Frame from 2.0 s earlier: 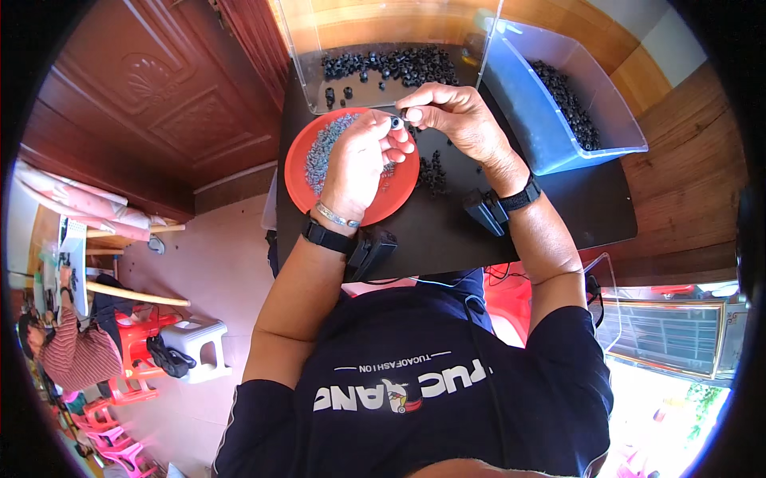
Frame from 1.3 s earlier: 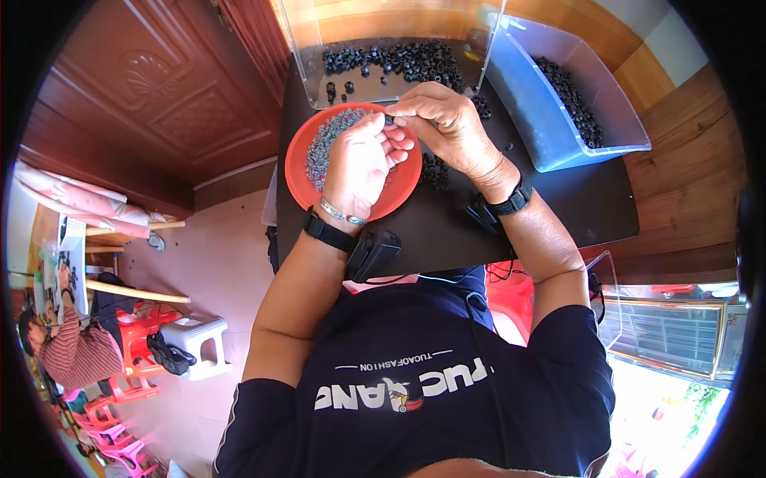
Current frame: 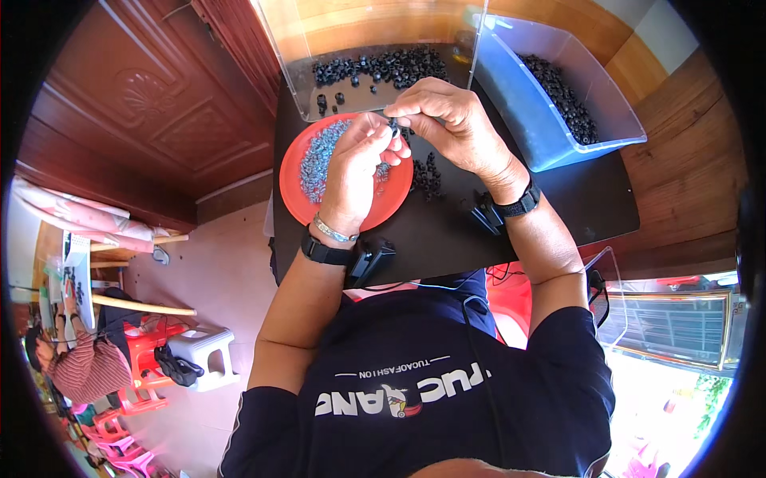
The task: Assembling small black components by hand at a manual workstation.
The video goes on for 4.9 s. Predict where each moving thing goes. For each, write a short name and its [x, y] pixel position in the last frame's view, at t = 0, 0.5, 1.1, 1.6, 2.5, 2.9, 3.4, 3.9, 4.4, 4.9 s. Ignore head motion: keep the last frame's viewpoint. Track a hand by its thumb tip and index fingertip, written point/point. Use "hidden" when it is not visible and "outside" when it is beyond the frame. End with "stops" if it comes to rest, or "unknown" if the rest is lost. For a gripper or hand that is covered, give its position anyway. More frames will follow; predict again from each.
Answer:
small black cap: [394, 122] [391, 126] [401, 125] [398, 128] [401, 134] [401, 136] [394, 131] hidden hidden hidden
left hand: [381, 125]/[393, 133] [378, 128]/[386, 139] [381, 127]/[394, 140] [379, 129]/[394, 147] [385, 134]/[404, 138] [388, 134]/[407, 139] [380, 128]/[393, 139] [360, 124]/[379, 120] [366, 120]/[384, 116] [366, 121]/[383, 117]
right hand: [406, 119]/[392, 110] [407, 124]/[389, 117] [408, 124]/[394, 118] [406, 129]/[398, 125] [409, 131]/[397, 126] [410, 131]/[398, 129] [401, 131]/[395, 126] [381, 146]/[380, 117] [387, 140]/[384, 117] [386, 135]/[384, 117]

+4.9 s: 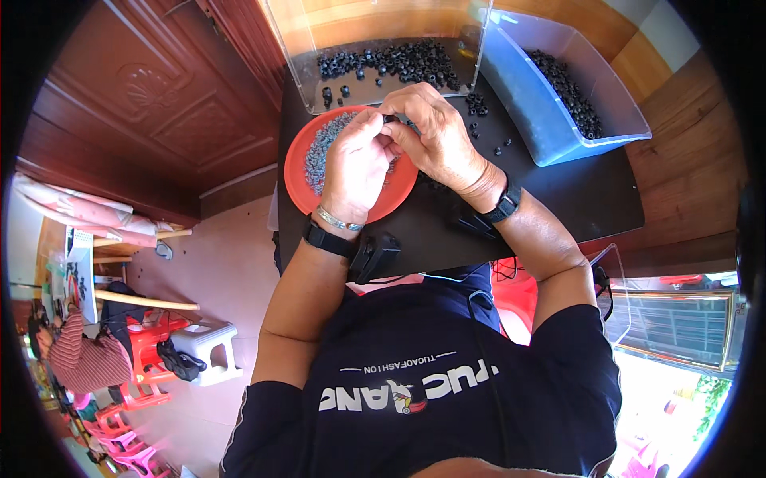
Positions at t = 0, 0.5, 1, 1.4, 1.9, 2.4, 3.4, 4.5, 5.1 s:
black cylindrical housing: [389, 119] [528, 27] hidden hidden hidden hidden hidden hidden hidden
black cylindrical housing: hidden hidden hidden hidden hidden [409, 118] [391, 127] [354, 105] [346, 104]
left hand: [371, 113]/[388, 109] [353, 115]/[372, 117] [349, 114]/[365, 116] [343, 110]/[359, 111] [348, 109]/[364, 114] [376, 118]/[395, 122] [376, 119]/[393, 125] [340, 107]/[358, 112] [330, 105]/[348, 109]
right hand: [391, 128]/[389, 110] [522, 38]/[528, 16] [464, 59]/[460, 52] [481, 95]/[480, 97] [458, 105]/[451, 100] [418, 120]/[411, 102] [400, 130]/[395, 116] [426, 127]/[424, 123] [437, 141]/[434, 134]

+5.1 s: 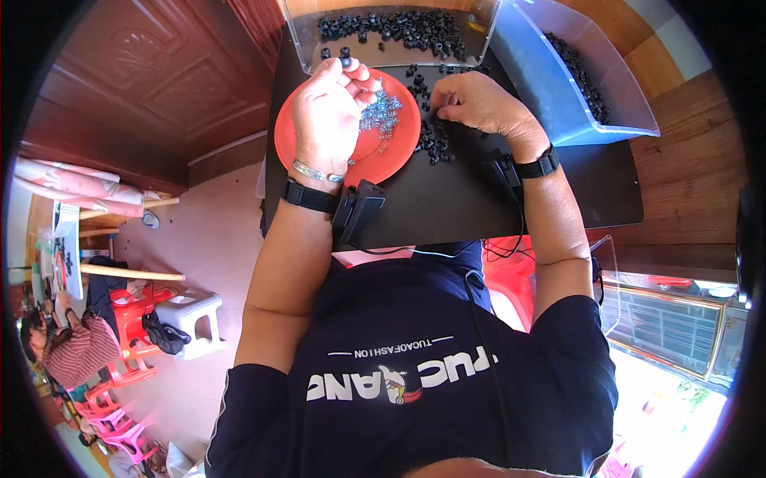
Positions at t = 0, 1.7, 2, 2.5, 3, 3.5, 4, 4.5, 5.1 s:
black cylindrical housing: [346, 62] [339, 60] [348, 62] [386, 77] [388, 76] [383, 75] [386, 75] [375, 70] [393, 79]
left hand: [329, 62]/[347, 67] [323, 60]/[340, 65] [334, 62]/[351, 69] [373, 74]/[389, 80] [374, 74]/[388, 81] [364, 72]/[384, 72] [367, 69]/[393, 70] [356, 70]/[378, 73] [376, 78]/[395, 83]
right hand: [440, 109]/[437, 102] [386, 110]/[380, 105] [391, 84]/[381, 77] [396, 69]/[383, 63] [396, 73]/[386, 64] [387, 84]/[378, 67] [395, 83]/[377, 62] [448, 92]/[441, 86] [425, 67]/[416, 59]

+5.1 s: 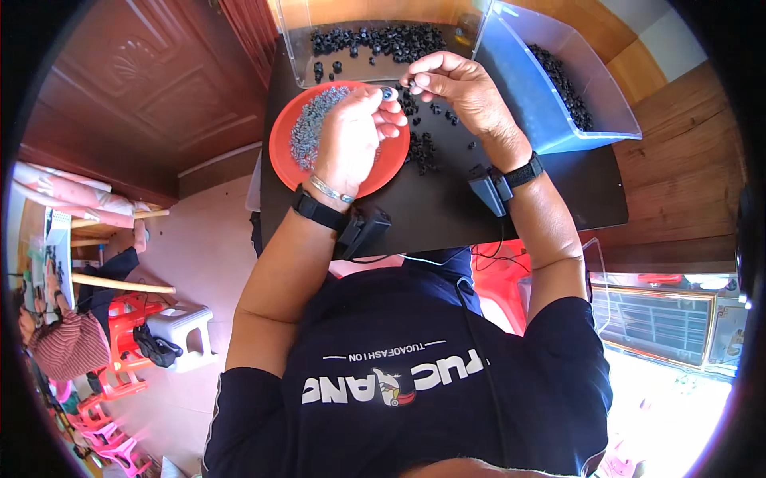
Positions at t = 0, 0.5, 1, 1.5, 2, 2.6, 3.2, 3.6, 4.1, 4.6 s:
small black cap: [413, 84] [396, 90] [393, 94] hidden hidden hidden hidden hidden hidden hidden
left hand: [370, 92]/[388, 97] [381, 96]/[397, 103] [377, 96]/[395, 103] [374, 94]/[382, 96] [379, 94]/[402, 86] stops
right hand: [417, 82]/[408, 74] [408, 85]/[396, 80] [404, 95]/[390, 84] [392, 108]/[389, 84] [399, 115]/[394, 89] [396, 114]/[394, 89] [393, 110]/[393, 88] [393, 112]/[393, 89] stops

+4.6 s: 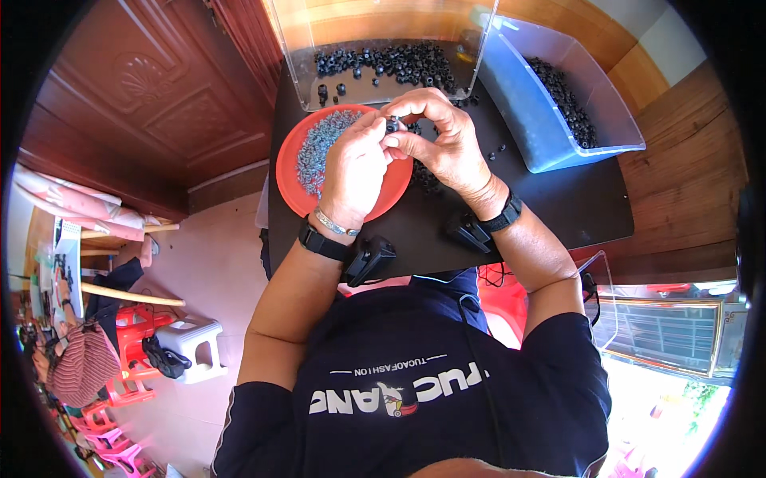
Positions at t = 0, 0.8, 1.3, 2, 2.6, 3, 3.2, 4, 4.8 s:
left hand: [374, 117]/[399, 113] [374, 118]/[395, 128] [384, 119]/[400, 133] [375, 119]/[392, 124] [377, 119]/[393, 128] [382, 117]/[396, 125] [378, 118]/[394, 123] [379, 117]/[396, 121] [383, 124]/[405, 129]
right hand: [393, 141]/[394, 114] [406, 119]/[394, 112] [407, 124]/[399, 121] [392, 140]/[394, 115] [393, 137]/[391, 116] [392, 141]/[391, 115] [392, 138]/[392, 113] [393, 135]/[398, 110] [410, 122]/[397, 117]

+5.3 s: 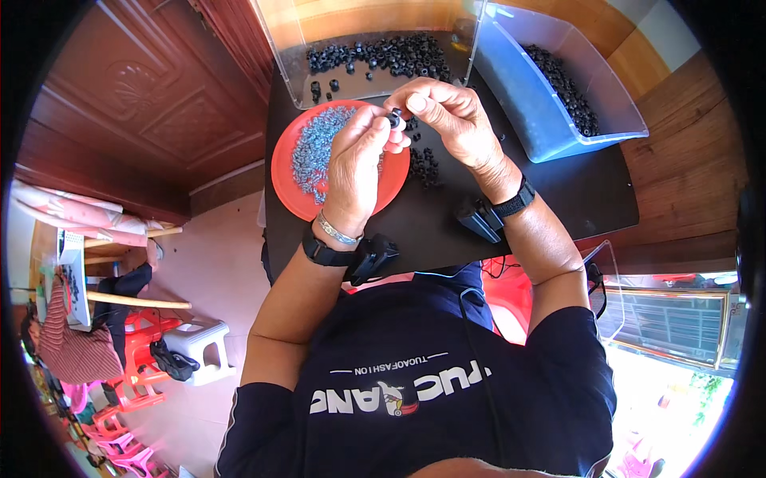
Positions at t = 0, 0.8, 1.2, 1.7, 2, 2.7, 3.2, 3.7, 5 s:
left hand: [380, 115]/[398, 121] [373, 117]/[389, 119] [373, 115]/[394, 123] [376, 117]/[395, 126] [377, 118]/[398, 115] [340, 105]/[357, 108] [329, 103]/[343, 104] [332, 106]/[349, 108] [371, 113]/[384, 121]
right hand: [411, 105]/[395, 105] [384, 147]/[387, 110] [384, 148]/[393, 112] [387, 144]/[391, 116] [388, 142]/[391, 109] [581, 54]/[588, 22] [430, 99]/[430, 94] [419, 104]/[409, 93] [394, 126]/[381, 107]

